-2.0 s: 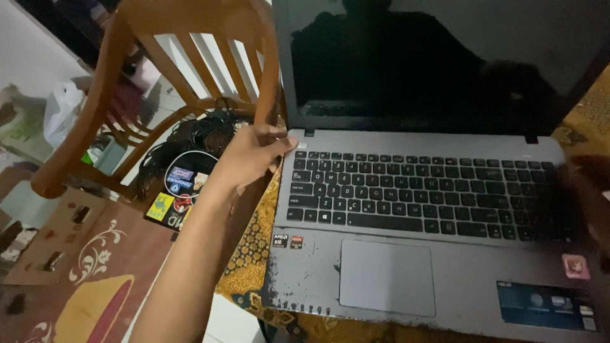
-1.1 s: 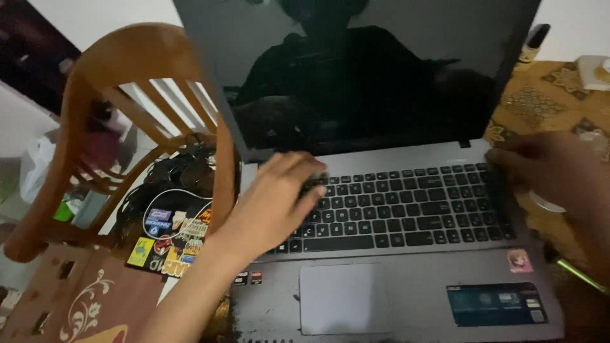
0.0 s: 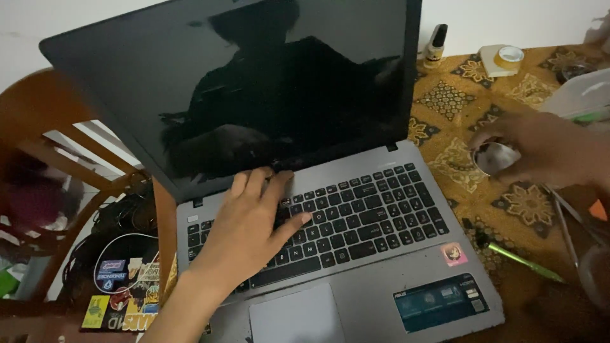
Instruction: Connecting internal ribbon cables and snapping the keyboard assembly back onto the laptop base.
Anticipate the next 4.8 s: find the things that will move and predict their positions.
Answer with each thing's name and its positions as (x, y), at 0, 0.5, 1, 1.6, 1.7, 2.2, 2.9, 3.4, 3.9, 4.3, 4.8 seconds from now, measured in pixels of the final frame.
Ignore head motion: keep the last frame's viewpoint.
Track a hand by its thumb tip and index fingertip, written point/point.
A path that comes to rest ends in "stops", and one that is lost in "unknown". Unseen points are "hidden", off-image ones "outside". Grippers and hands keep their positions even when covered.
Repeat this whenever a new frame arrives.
left hand: (306, 216)/(291, 176) (343, 222)/(334, 177) (384, 191)/(377, 153) (402, 193)/(385, 153) (401, 195)/(385, 151) (438, 241)/(422, 179) (452, 247)/(438, 175) (436, 342)/(424, 328) outside/(417, 336) outside outside
right hand: (497, 187)/(472, 150) (404, 144)/(407, 140) (397, 142)/(410, 155) (408, 142)/(404, 153) (408, 142)/(404, 155) (445, 192)/(441, 202) (457, 226)/(450, 215) outside/(478, 312) outside outside/(416, 336) outside

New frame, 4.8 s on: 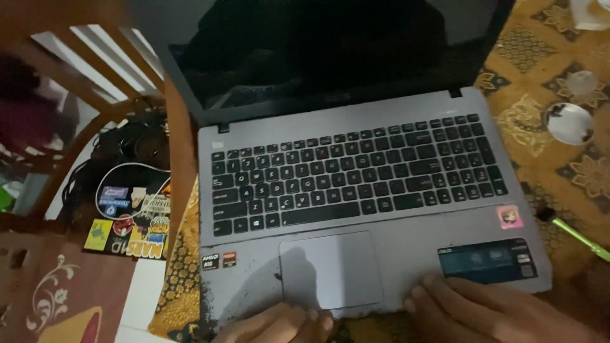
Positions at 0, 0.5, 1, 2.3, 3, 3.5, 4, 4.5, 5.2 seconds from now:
left hand: (328, 318)/(316, 340) outside/(249, 327) outside/(236, 315) (300, 307)/(281, 242) (327, 150)/(311, 128) (264, 154)/(255, 134) (273, 147)/(256, 140) (425, 159)/(416, 116) (443, 208)/(438, 149)
right hand: outside/(409, 308) outside/(346, 326) outside/(286, 316) (373, 280)/(367, 236) (352, 150)/(341, 125) (396, 126)/(386, 119) (440, 125)/(434, 110) (440, 140)/(440, 119) (499, 205)/(489, 182)

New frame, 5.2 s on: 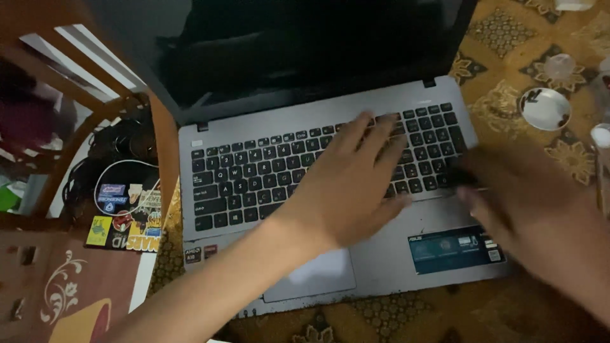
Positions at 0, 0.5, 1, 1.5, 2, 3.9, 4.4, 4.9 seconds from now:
gray ASUS laptop: (319, 111) (315, 110) (314, 108) (316, 110) (312, 108) (262, 154) (295, 128) (305, 123)
left hand: (408, 196)/(405, 139) (396, 231)/(413, 181) (411, 280)/(412, 198) (374, 292)/(373, 287) (390, 308)/(386, 293) (158, 285)/(120, 241) (180, 175)/(200, 184) (179, 185)/(207, 178)
right hand: (464, 192)/(456, 169) (466, 225)/(446, 209) (424, 252)/(427, 201) (502, 301)/(480, 252) (526, 285)/(500, 254) unknown

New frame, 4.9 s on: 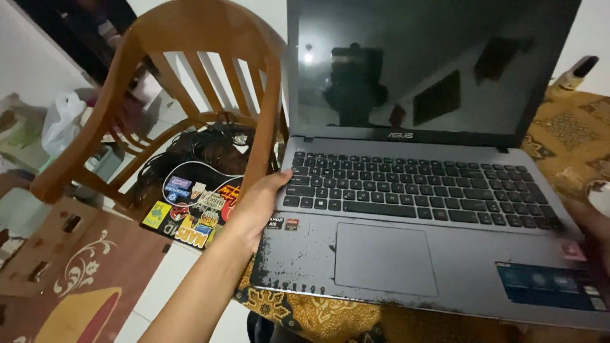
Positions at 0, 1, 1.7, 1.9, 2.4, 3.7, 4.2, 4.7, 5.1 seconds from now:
left hand: (286, 172)/(300, 176) (287, 169)/(291, 182) (287, 162)/(281, 196) (290, 162)/(284, 192) (300, 163)/(298, 161) (478, 187)/(477, 158) (477, 185)/(480, 153) (327, 154)/(326, 137) (320, 152)/(320, 138)

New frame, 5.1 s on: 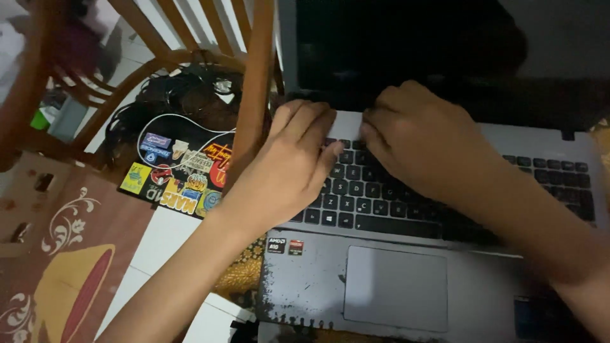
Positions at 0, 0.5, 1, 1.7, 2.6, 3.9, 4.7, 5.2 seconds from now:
gray ASUS laptop: (438, 131) (417, 124) (438, 126) (425, 122) (437, 129) (433, 128) (442, 127) (442, 127)
left hand: (338, 144)/(337, 120) (284, 138)/(295, 118) (280, 175)/(281, 141) (274, 215)/(280, 164) (364, 236)/(318, 162) (508, 214)/(489, 154) (342, 147)/(334, 114) (404, 112)/(414, 111)
right hand: (363, 129)/(365, 119) (323, 121)/(298, 103) (365, 147)/(349, 117) (489, 140)/(477, 117) (548, 152)/(545, 128) (562, 156)/(571, 160) (554, 147)/(562, 163) (560, 144)/(561, 153)

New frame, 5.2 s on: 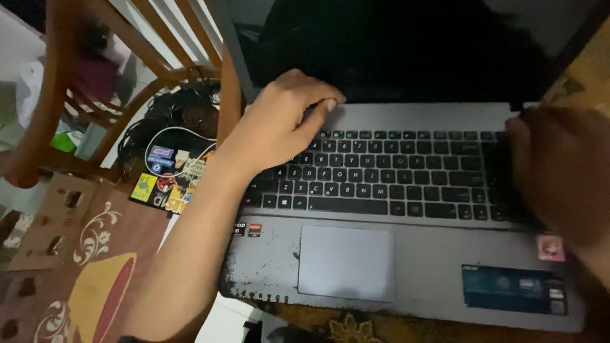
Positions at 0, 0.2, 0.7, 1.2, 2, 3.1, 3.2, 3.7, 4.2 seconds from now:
left hand: (329, 101)/(344, 100) (337, 114)/(342, 119) (355, 135)/(356, 123) (354, 137)/(361, 126) (356, 137)/(364, 127) (359, 137)/(366, 125) (358, 137)/(367, 125) (358, 136)/(366, 126) (355, 139)/(360, 130)
right hand: (506, 120)/(513, 129) (506, 126)/(513, 137) (439, 168)/(468, 120) (444, 165)/(470, 124) (442, 168)/(472, 123) (444, 169)/(478, 124) stops

